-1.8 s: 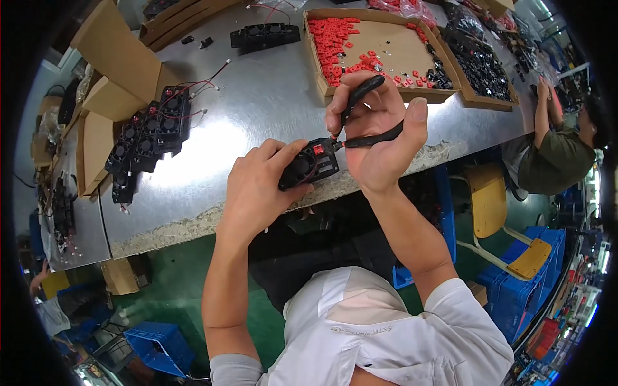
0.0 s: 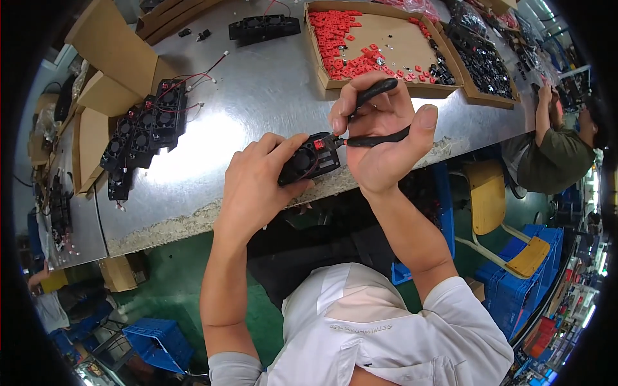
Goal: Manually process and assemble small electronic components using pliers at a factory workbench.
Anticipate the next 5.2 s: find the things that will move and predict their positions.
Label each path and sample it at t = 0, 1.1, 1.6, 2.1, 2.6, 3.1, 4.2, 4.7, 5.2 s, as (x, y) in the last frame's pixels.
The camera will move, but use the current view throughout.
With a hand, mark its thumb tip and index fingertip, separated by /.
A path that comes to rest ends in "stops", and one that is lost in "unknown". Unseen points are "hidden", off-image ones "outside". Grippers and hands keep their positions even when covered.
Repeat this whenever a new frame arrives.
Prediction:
black-handled cutting pliers: (358, 128) (357, 126) (347, 162) (361, 88) (351, 104) (346, 104) (343, 105) (338, 102) (338, 100)
black fan module with wires: (302, 162) (301, 159) (296, 152) (296, 147) (307, 158) stops
left hand: (300, 186)/(302, 138) (300, 183)/(303, 136) (287, 171)/(306, 130) (293, 175)/(308, 133) (309, 182)/(303, 135) stops
right hand: (444, 105)/(347, 80) (439, 109)/(344, 91) (380, 173)/(315, 180) (430, 47)/(322, 83) (430, 63)/(331, 69) (424, 62)/(329, 61) (421, 66)/(328, 59) (406, 50)/(328, 62) (408, 47)/(320, 48)

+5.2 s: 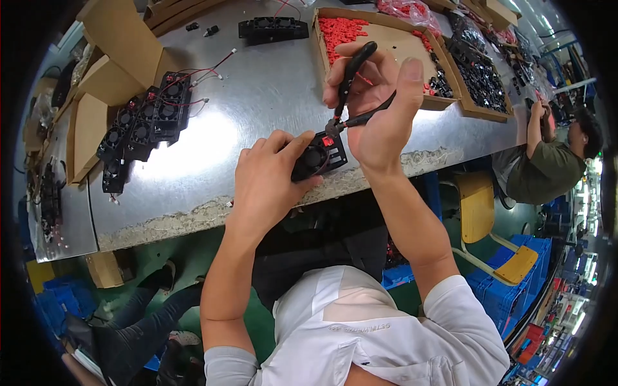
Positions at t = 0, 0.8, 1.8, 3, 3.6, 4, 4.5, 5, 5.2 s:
black-handled cutting pliers: (350, 106) (349, 108) (345, 156) (361, 118) (376, 157) (384, 140) (374, 143) (358, 116) (344, 113)
black fan module with wires: (311, 161) (311, 161) (293, 151) (313, 167) (309, 160) (311, 157) (311, 158) (316, 162) (309, 163)
left hand: (310, 180)/(309, 136) (314, 181)/(311, 136) (288, 176)/(311, 142) (311, 186)/(310, 142) (315, 183)/(309, 140) (317, 180)/(308, 137) (314, 181)/(307, 137) (314, 181)/(314, 138) (309, 183)/(308, 139)
right hand: (421, 62)/(335, 55) (416, 64)/(337, 62) (375, 146)/(319, 186) (444, 86)/(349, 70) (453, 193)/(381, 139) (476, 157)/(401, 99) (466, 164)/(387, 110) (436, 79)/(357, 78) (419, 74)/(342, 71)

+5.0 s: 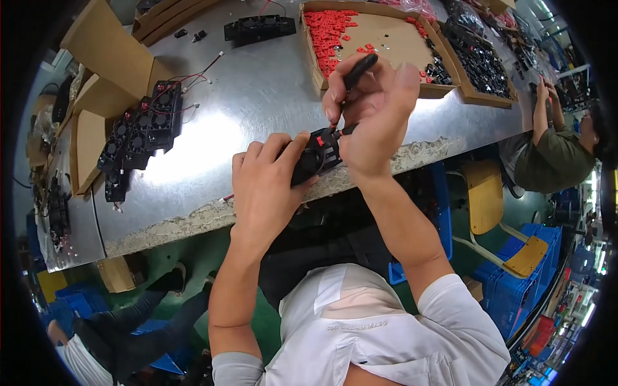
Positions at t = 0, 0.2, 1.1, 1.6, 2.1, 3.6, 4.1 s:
black-handled cutting pliers: (346, 112) (330, 110) (414, 119) (434, 120) stops
black fan module with wires: (308, 162) (302, 163) (162, 113) stops
black fan module with wires: (260, 29) (260, 29) (260, 29) (260, 29) (260, 29) (303, 178) hidden
small red plastic piece: hidden hidden hidden hidden hidden (335, 135) (349, 140)
right hand: (421, 66)/(339, 73) (402, 62)/(322, 67) (396, 158)/(400, 112) (413, 142)/(420, 113) (414, 138)/(422, 115) (341, 146)/(340, 127) (327, 149)/(341, 124)

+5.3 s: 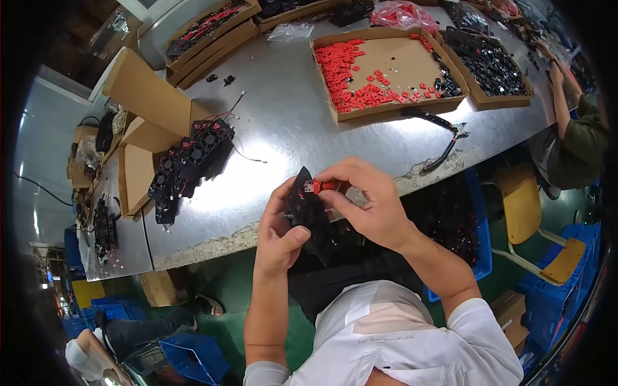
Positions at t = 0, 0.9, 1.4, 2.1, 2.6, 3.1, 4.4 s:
black fan module with wires: (309, 214) (327, 189) (323, 197) (324, 195) (321, 196) (321, 194) (325, 191)
small red plastic piece: (321, 186) (340, 173) (336, 179) (339, 178) (337, 176) stops
left hand: (307, 231)/(297, 175) (326, 209)/(328, 173) (326, 213)/(324, 174) (324, 213)/(322, 171) (323, 214)/(320, 172) (325, 212)/(321, 171) (327, 209)/(321, 170)
right hand: (327, 197)/(319, 181) (349, 178)/(343, 161) (344, 183)/(339, 172) (345, 184)/(340, 171) (350, 176)/(343, 164) (344, 181)/(340, 169) (342, 178)/(343, 168)

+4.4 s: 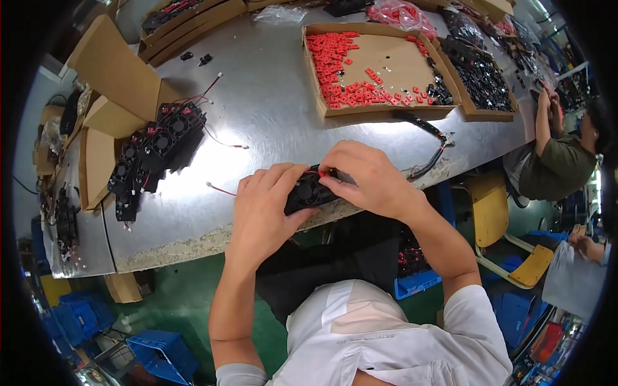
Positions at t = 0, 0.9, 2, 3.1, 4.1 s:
black-handled cutting pliers: (438, 139) (438, 139) (438, 139) (438, 139) (395, 122)
right hand: (327, 180)/(329, 169) (324, 180)/(325, 169) (325, 178)/(323, 168) (330, 193)/(328, 176) (414, 136)/(384, 73)

